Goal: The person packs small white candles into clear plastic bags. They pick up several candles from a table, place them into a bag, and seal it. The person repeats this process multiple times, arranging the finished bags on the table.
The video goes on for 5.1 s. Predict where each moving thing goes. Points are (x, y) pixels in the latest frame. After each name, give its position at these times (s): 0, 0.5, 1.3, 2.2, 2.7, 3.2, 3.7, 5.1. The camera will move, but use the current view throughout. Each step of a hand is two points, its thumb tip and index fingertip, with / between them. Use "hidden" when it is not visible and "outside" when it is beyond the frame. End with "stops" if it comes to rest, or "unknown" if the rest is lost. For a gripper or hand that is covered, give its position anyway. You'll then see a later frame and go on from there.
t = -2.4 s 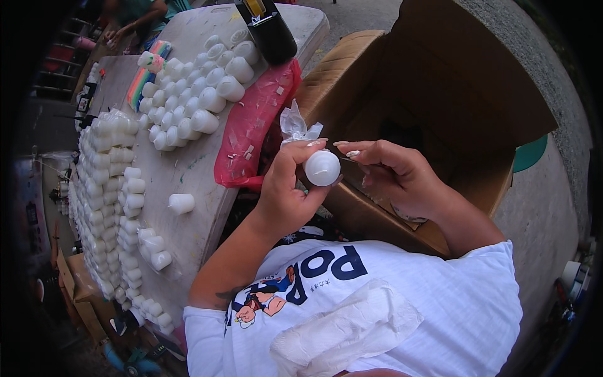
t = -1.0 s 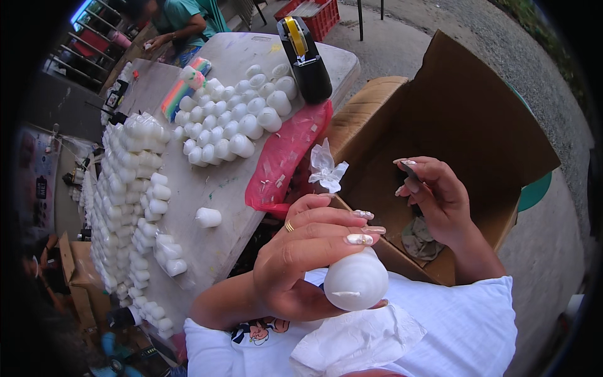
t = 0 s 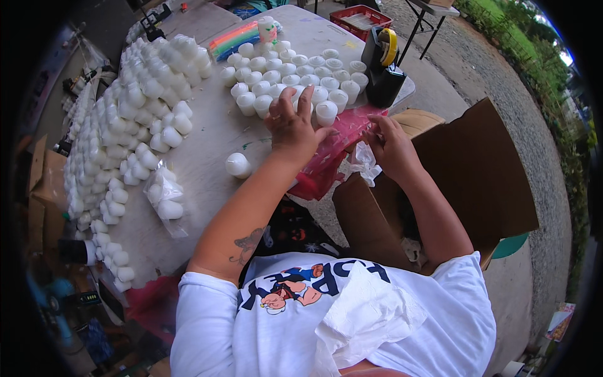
red-handled utility knife: (374, 130) (356, 150) (319, 192) (320, 202) (310, 206) (394, 210) (399, 197) (329, 124)
small white candle: (326, 112) (330, 125) (278, 214) (262, 219) (265, 213) (269, 214) (272, 216) (224, 202)
small white candle: (349, 91) (342, 104) (302, 199) (289, 209) (284, 194) (286, 195) (288, 197) (232, 185)
left hand: (330, 130)/(319, 94) (330, 140)/(329, 117) (296, 211)/(293, 190) (291, 219)/(286, 192) (289, 204)/(276, 184) (289, 203)/(280, 181) (290, 207)/(285, 183) (241, 195)/(224, 177)
right hand: (367, 136)/(367, 117) (340, 116)/(343, 95) (306, 208)/(309, 182) (327, 206)/(320, 199) (313, 220)/(314, 212) (323, 212)/(316, 201) (327, 216)/(317, 204) (277, 169)/(254, 149)

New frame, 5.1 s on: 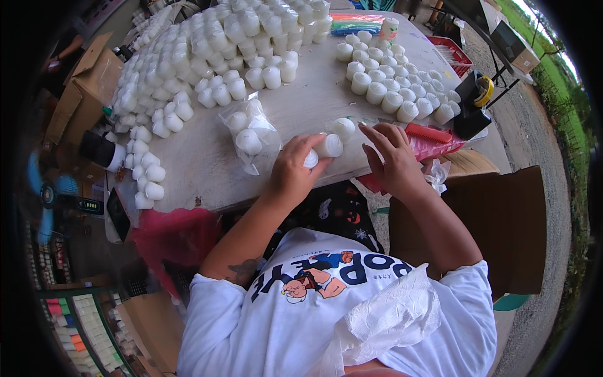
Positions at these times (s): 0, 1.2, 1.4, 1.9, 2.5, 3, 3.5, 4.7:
small white candle: (309, 158) (252, 163) (250, 169) (246, 187) (264, 164) (256, 150) hidden hidden
small white candle: (329, 145) (263, 153) (262, 143) (262, 143) (263, 138) hidden hidden hidden
small white candle: (343, 129) hidden hidden hidden hidden (274, 150) hidden hidden
left hand: (326, 159)/(322, 135) (257, 165)/(246, 158) (259, 164)/(251, 162) (259, 182)/(236, 160) (254, 161)/(246, 158) (264, 165)/(248, 164) (263, 177)/(257, 174) (267, 161)/(270, 137)
right hand: (370, 149)/(362, 123) (276, 171)/(273, 148) (274, 150)/(277, 120) (279, 201)/(272, 154) (273, 177)/(271, 155) (268, 160)/(255, 115) (267, 170)/(247, 155) (288, 170)/(286, 154)

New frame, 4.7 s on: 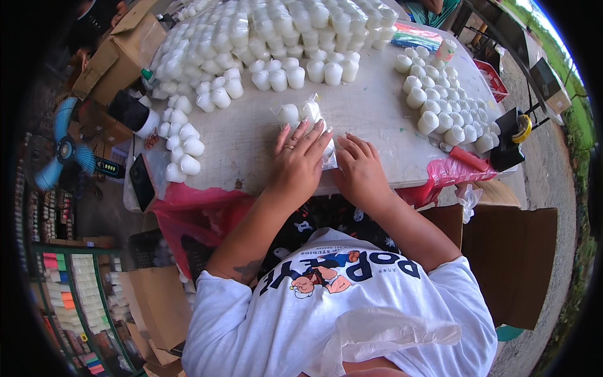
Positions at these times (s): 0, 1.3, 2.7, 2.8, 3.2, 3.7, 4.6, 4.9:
clear plastic bag of white candles: (307, 130) (317, 142) (318, 158) (317, 163) (317, 163) (315, 165) (329, 139) (326, 138)
left hand: (318, 157)/(327, 133) (327, 184)/(292, 140) (330, 208)/(335, 202) (335, 206)/(343, 200) (342, 191)/(349, 199) (340, 207)/(345, 205) (329, 126)/(329, 110) (314, 126)/(304, 97)
right hand: (336, 169)/(337, 153) (336, 178)/(320, 153) (330, 202)/(307, 175) (337, 201)/(322, 164) (348, 198)/(333, 163) (338, 202)/(332, 172) (345, 170)/(328, 144) (349, 167)/(335, 139)

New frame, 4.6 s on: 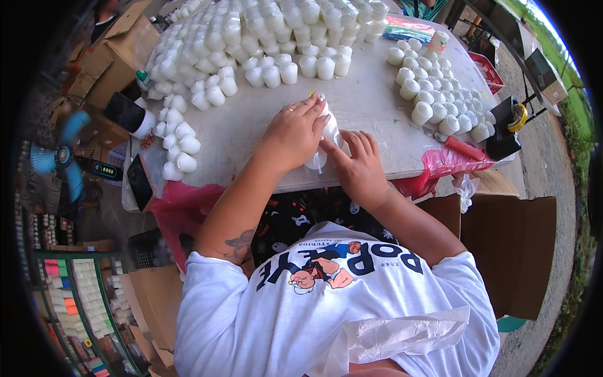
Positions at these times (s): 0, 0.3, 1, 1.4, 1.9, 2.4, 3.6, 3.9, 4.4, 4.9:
clear plastic bag of white candles: (322, 132) (319, 130) (311, 128) (312, 124) (311, 124) (312, 122) (312, 119) (312, 118) (313, 119) (317, 121)
left hand: (322, 119)/(321, 103) (307, 119)/(296, 91) (316, 181)/(305, 175) (285, 100)/(291, 85) (290, 102)/(290, 107) (310, 95)/(307, 102) (292, 148)/(277, 131) (311, 173)/(302, 158) (308, 174)/(312, 156) (321, 150)/(333, 120)
right hand: (340, 162)/(322, 137) (344, 159)/(328, 132) (327, 169)/(308, 151) (325, 169)/(301, 152) (324, 169)/(301, 153) (324, 171)/(301, 155) (324, 170)/(302, 150) (325, 165)/(305, 142) (321, 164)/(304, 144) (343, 155)/(346, 141)

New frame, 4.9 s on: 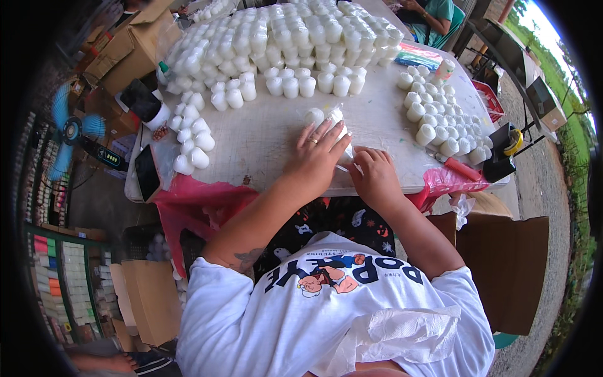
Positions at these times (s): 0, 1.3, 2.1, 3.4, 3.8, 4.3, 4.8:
clear plastic bag of white candles: (332, 134) (334, 137) (338, 152) (341, 154) (341, 156) (345, 158) (348, 156)
left hand: (333, 161)/(347, 134) (321, 167)/(316, 167) (336, 171)/(319, 141) (337, 172)/(333, 155) (337, 173)/(334, 156) (339, 173)/(335, 152) (345, 176)/(333, 152)
right hand: (351, 168)/(356, 156) (341, 167)/(348, 168) (360, 121)/(366, 133) (359, 177)/(355, 157) (356, 182)/(354, 160) (382, 162)/(367, 143) (380, 170)/(378, 162)

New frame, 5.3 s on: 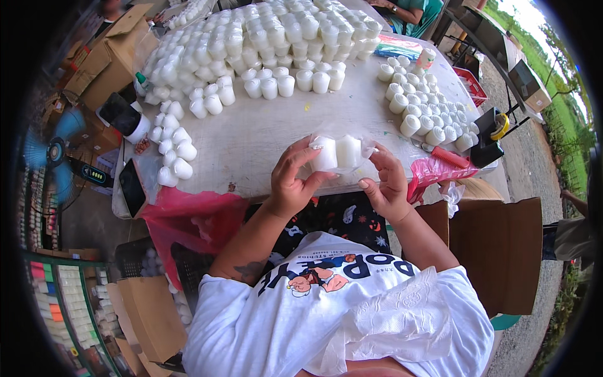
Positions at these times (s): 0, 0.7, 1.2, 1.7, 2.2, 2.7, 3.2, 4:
clear plastic bag of white candles: (336, 152) (333, 152) (333, 150) (338, 157) (337, 154) (406, 166) (402, 165) (399, 165)
left hand: (332, 174)/(317, 150) (339, 179)/(330, 152) (331, 151)/(312, 117) (323, 156)/(329, 146) (333, 171)/(331, 148) (397, 183)/(407, 164) (395, 177)/(400, 161) (396, 176)/(402, 161)
right hand: (359, 181)/(370, 152) (348, 176)/(346, 156) (345, 147)/(354, 126) (349, 156)/(345, 143) (347, 172)/(347, 157) (494, 134)/(500, 129) (498, 135)/(492, 138) (418, 155)/(419, 164)

